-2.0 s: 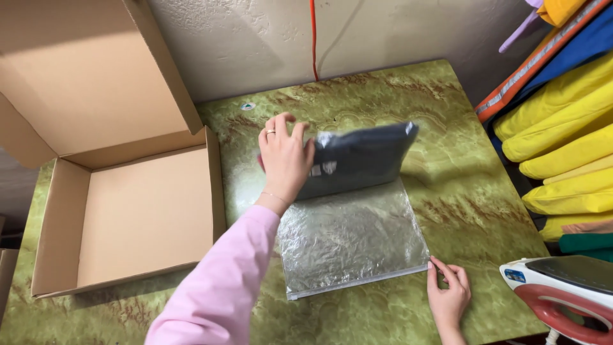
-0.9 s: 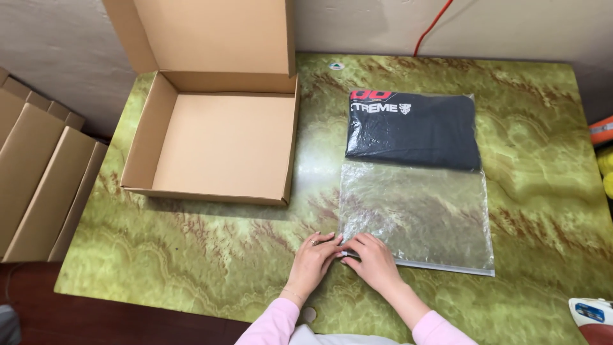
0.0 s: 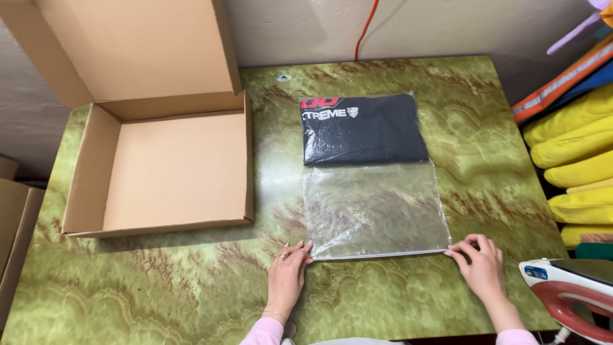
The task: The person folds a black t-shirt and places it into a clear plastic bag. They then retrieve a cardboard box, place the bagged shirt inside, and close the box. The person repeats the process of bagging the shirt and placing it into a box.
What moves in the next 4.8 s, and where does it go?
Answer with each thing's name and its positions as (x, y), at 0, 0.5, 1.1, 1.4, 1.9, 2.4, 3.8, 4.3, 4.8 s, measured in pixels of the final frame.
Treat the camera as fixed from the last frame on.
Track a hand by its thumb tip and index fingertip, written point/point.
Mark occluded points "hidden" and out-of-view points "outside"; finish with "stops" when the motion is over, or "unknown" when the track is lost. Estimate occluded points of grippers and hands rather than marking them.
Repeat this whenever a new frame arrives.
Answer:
folded black t-shirt with red and white print: (363, 129) (363, 129) (363, 129) (363, 129) (364, 126) (367, 167) (426, 329) (458, 263) (378, 173)
clear plastic zip bag: (370, 174) (367, 177) (376, 171) (376, 164) (365, 178) (362, 188) (370, 178) stops
left hand: (309, 258)/(311, 249) (358, 260)/(349, 252) (368, 239)/(359, 241) (359, 208)/(355, 207) (351, 110)/(344, 98) (364, 121)/(346, 103) (370, 194)/(364, 163) (345, 240)/(342, 203) (345, 244)/(340, 207)
right hand: (447, 253)/(451, 249) (443, 255)/(447, 245) (357, 210)/(362, 198) (365, 164)/(367, 167) (363, 153)/(364, 167) (373, 193)/(380, 207) outside (499, 292)/(506, 261) (395, 165)/(404, 155)

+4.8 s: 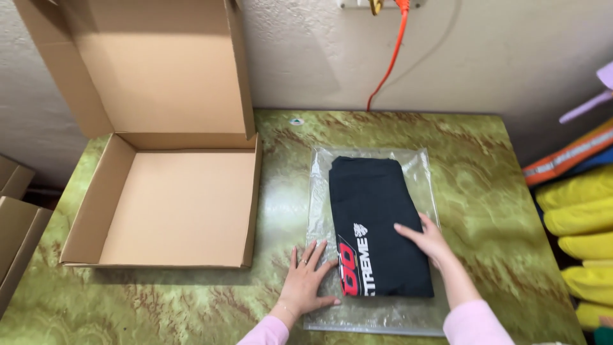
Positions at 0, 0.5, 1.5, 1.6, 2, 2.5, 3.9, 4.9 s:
left hand: (339, 304)/(337, 262) (336, 214)/(334, 199) (322, 178)/(317, 161) (321, 196)/(317, 177) (321, 294)/(320, 266) (449, 344)/(448, 328) (358, 322)/(351, 321) (342, 243)/(328, 237)
right hand: (397, 225)/(408, 213) (400, 218)/(418, 197) (423, 184)/(423, 170) (430, 202)/(427, 189) (451, 309)/(447, 291) (461, 335)/(453, 323) (459, 331)/(455, 328) (435, 263)/(442, 248)

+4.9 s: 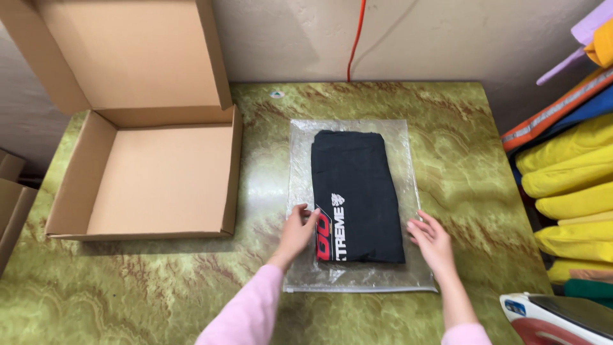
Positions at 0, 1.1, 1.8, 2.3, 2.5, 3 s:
folded black t-shirt with red and white print: (355, 196) (154, 252) (82, 337) outside outside outside
left hand: (319, 210)/(307, 207) (94, 304)/(103, 280) outside outside outside outside
right hand: (410, 226)/(418, 213) (194, 216)/(195, 187) (104, 298)/(110, 260) outside outside outside

